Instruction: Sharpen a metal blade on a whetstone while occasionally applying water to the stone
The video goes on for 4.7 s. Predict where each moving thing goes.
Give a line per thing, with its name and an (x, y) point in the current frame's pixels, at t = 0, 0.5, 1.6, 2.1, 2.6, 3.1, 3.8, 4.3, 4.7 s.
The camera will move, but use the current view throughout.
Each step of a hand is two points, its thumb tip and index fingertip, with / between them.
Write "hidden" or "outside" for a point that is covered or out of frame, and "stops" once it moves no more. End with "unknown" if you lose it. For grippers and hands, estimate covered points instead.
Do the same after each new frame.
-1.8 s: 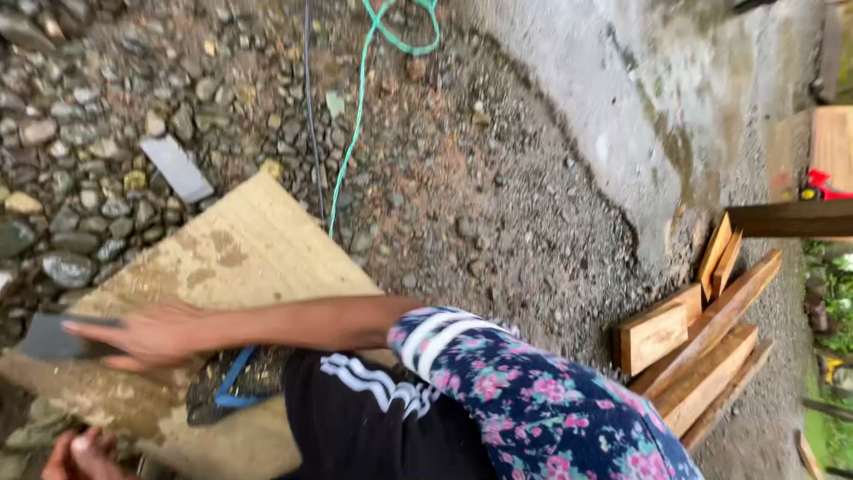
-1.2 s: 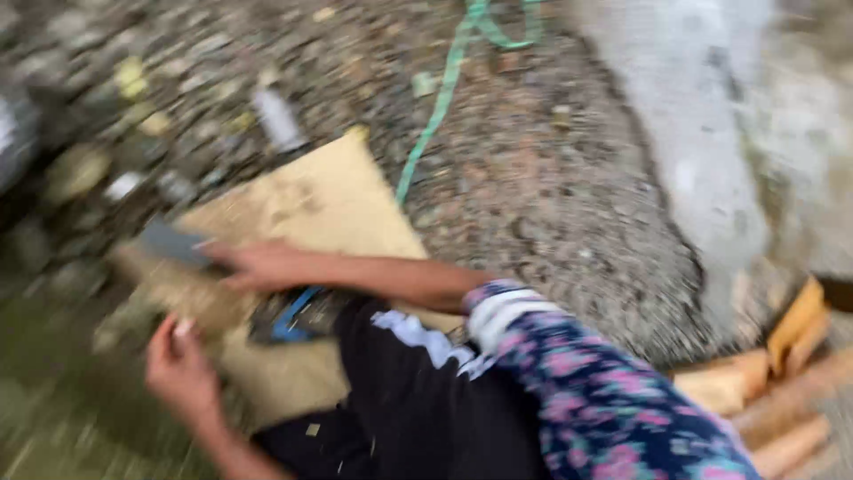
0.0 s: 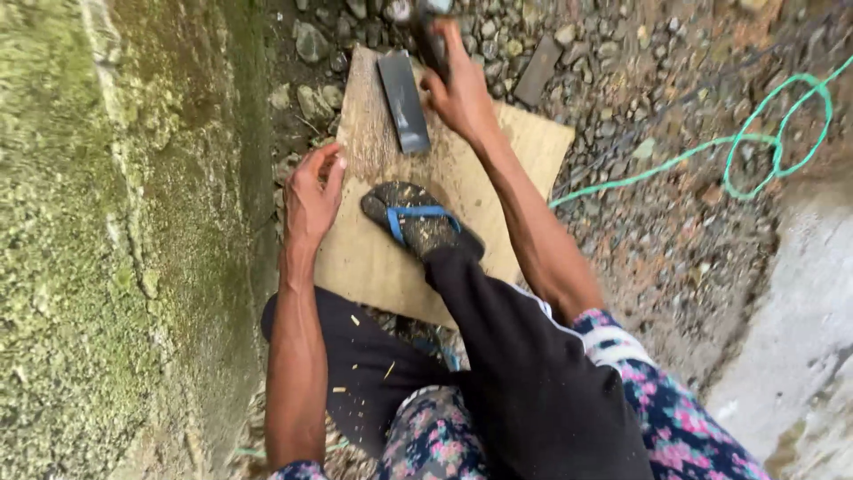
flat steel plane blade: (433, 43) (404, 116) (415, 110) (411, 134) (433, 131) (444, 138) (436, 146) (433, 149) (439, 137)
left hand: (341, 161)/(339, 143) (330, 159)/(328, 145) (338, 164)/(335, 147) (331, 148)/(329, 137) (410, 138)/(395, 121) (384, 125)/(408, 128) (389, 128)/(406, 126) (384, 139)/(397, 133) (382, 150)/(399, 122)
right hand: (434, 75)/(427, 34) (414, 131)/(407, 102) (425, 119)/(416, 76) (409, 152)/(417, 118) (430, 165)/(428, 95) (450, 164)/(443, 106) (449, 168)/(440, 118) (446, 165)/(435, 119) (454, 164)/(438, 103)

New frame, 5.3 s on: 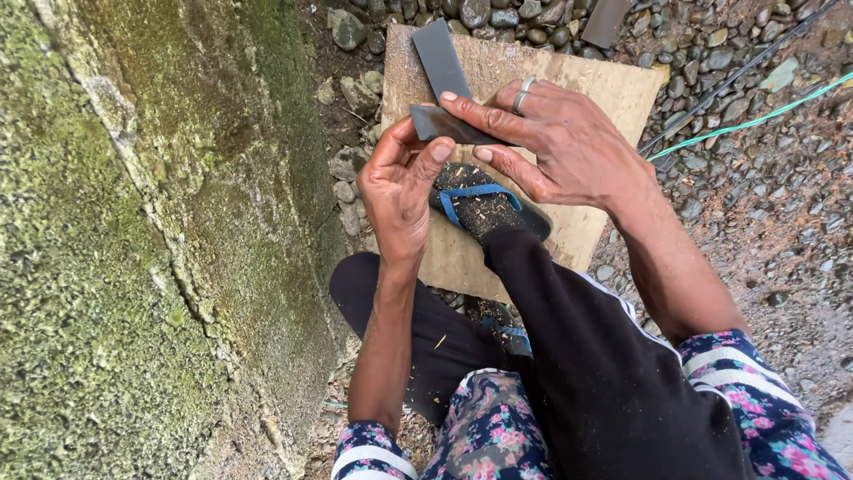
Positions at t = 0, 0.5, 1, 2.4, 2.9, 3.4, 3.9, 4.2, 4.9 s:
flat steel plane blade: (453, 127) (469, 103) (519, 94) (580, 75) (571, 83) (551, 90) (518, 77) (518, 118) (516, 109)
gray rectangular whetstone: (441, 61) (441, 61) (441, 61) (507, 72) (512, 59) stops
left hand: (447, 143)/(434, 112) (462, 119)/(451, 92) (491, 77)/(497, 67) (530, 111)/(491, 86) unknown
right hand: (486, 155)/(453, 97) (500, 135)/(471, 77) (547, 95)/(508, 146) (555, 92)/(606, 35) (551, 114)/(585, 56) (531, 116)/(569, 62) (505, 94)/(537, 49) (510, 121)/(533, 83) (507, 115)/(524, 75)

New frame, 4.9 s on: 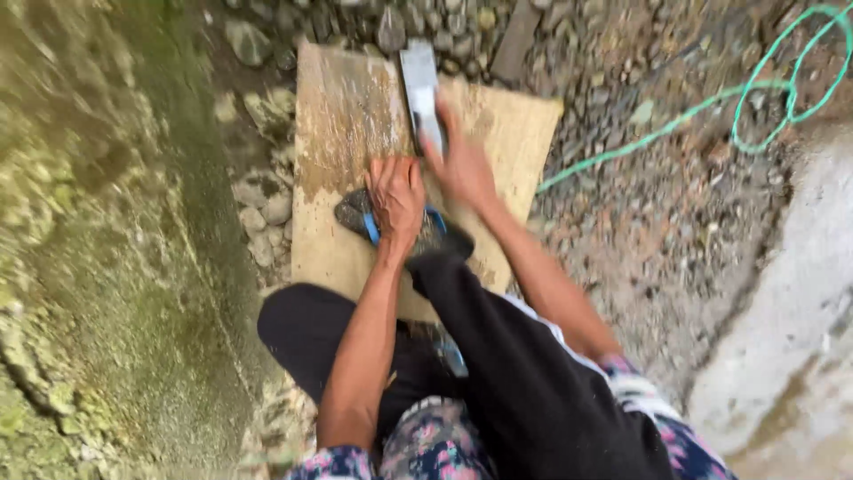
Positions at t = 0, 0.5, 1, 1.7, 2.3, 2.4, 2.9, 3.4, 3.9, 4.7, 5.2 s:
flat steel plane blade: (428, 123) (429, 144) (417, 91) (431, 120) (415, 119) (421, 144) (408, 69) (424, 136) (413, 82) (423, 144) (421, 68)
left hand: (415, 161)/(415, 166) (418, 162)/(415, 174) (418, 170)/(413, 182) (422, 149)/(418, 157) (401, 152)/(396, 157) (398, 149)/(396, 156) (395, 150)/(391, 150) (401, 147)/(399, 146) (304, 166)/(298, 152) (284, 171)/(280, 163) (286, 184)/(281, 173)
right hand: (419, 128)/(433, 90) (424, 155)/(438, 111) (415, 115)/(428, 78) (422, 146)/(434, 107) (415, 138)/(428, 94) (419, 148)/(428, 103) (399, 105)/(410, 57) (418, 143)/(429, 108) (410, 113)/(421, 73) (417, 142)/(424, 103) (422, 83)/(424, 42)

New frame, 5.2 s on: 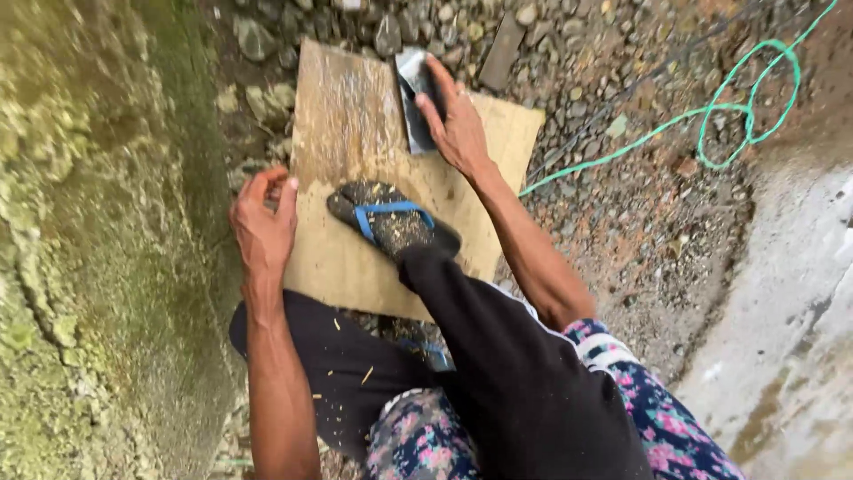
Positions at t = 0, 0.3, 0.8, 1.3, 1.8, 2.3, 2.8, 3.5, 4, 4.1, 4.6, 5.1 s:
flat steel plane blade: (421, 87) (418, 129) (415, 136) (414, 127) (418, 113) (405, 94) (413, 98) (419, 128) (418, 125) (405, 64) (415, 140) (410, 111)
left hand: (291, 186)/(286, 177) (292, 183)/(285, 175) (297, 184)/(289, 173) (294, 187)/(291, 177) (303, 188)/(297, 173) (306, 183)/(300, 172) (312, 187)/(304, 175) (311, 189)/(308, 177) (311, 191)/(306, 178) (319, 191)/(314, 178) (314, 184)/(308, 172) (314, 184)/(307, 173)
right hand: (422, 100)/(425, 64) (423, 138)/(419, 110) (419, 151)/(416, 117) (419, 136)/(418, 103) (416, 124)/(418, 81) (399, 119)/(410, 78) (406, 131)/(415, 86) (416, 147)/(426, 108) (412, 134)/(422, 95) (403, 91)/(417, 47) (405, 155)/(412, 114) (402, 132)/(410, 90)

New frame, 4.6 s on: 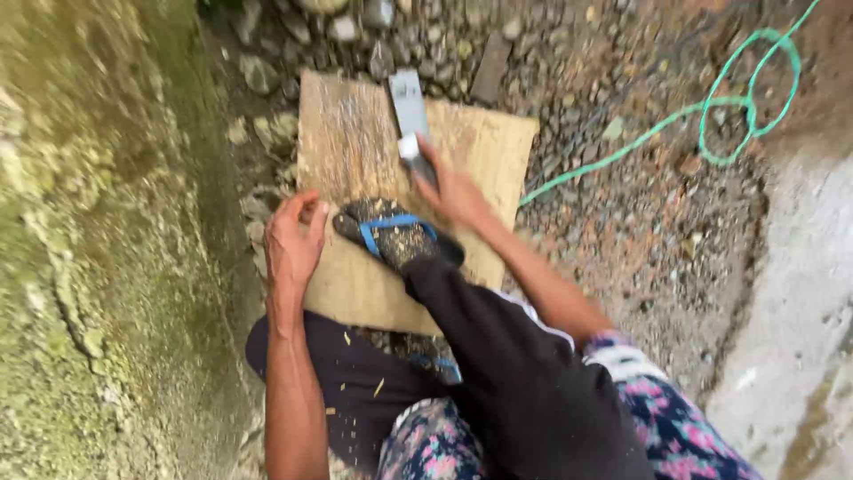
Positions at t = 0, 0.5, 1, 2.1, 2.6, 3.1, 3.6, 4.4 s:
flat steel plane blade: (417, 160) (411, 133) (414, 48) (421, 70) (409, 129) (409, 110) (422, 184) (403, 102)
left hand: (322, 208)/(317, 197) (323, 207)/(316, 198) (322, 212)/(317, 198) (318, 218)/(315, 205) (321, 214)/(316, 202) (326, 170)/(323, 163) outside (438, 114)/(435, 107)
right hand: (408, 175)/(413, 136) (404, 154)/(410, 114) (404, 79)/(425, 33) (426, 108)/(428, 74) (411, 153)/(416, 113) (396, 137)/(405, 94) (415, 177)/(424, 140) (418, 179)/(422, 149)

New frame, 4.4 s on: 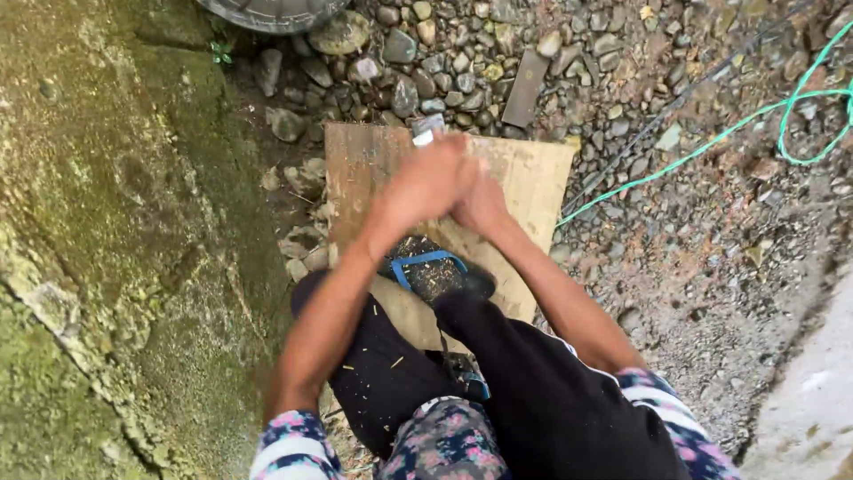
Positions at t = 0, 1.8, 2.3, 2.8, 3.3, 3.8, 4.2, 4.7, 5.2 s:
flat steel plane blade: (424, 139) hidden hidden outside (455, 205) (493, 142) (461, 189) (440, 115) (452, 149)
dark rusty tapered metal plate: hidden hidden outside outside (418, 175) (384, 161) (377, 162) stops
left hand: (457, 166)/(454, 155) (281, 251)/(278, 236) (310, 251)/(310, 237) (351, 220)/(324, 193) (430, 183)/(401, 174) (386, 165)/(367, 161) (347, 189)/(332, 178) (346, 203)/(336, 189) (344, 204)/(332, 190)
right hand: (442, 219)/(445, 184) outside outside outside (422, 203)/(443, 181) (481, 154)/(490, 134) (462, 191)/(459, 162) (442, 141)/(450, 102) (441, 173)/(454, 121)

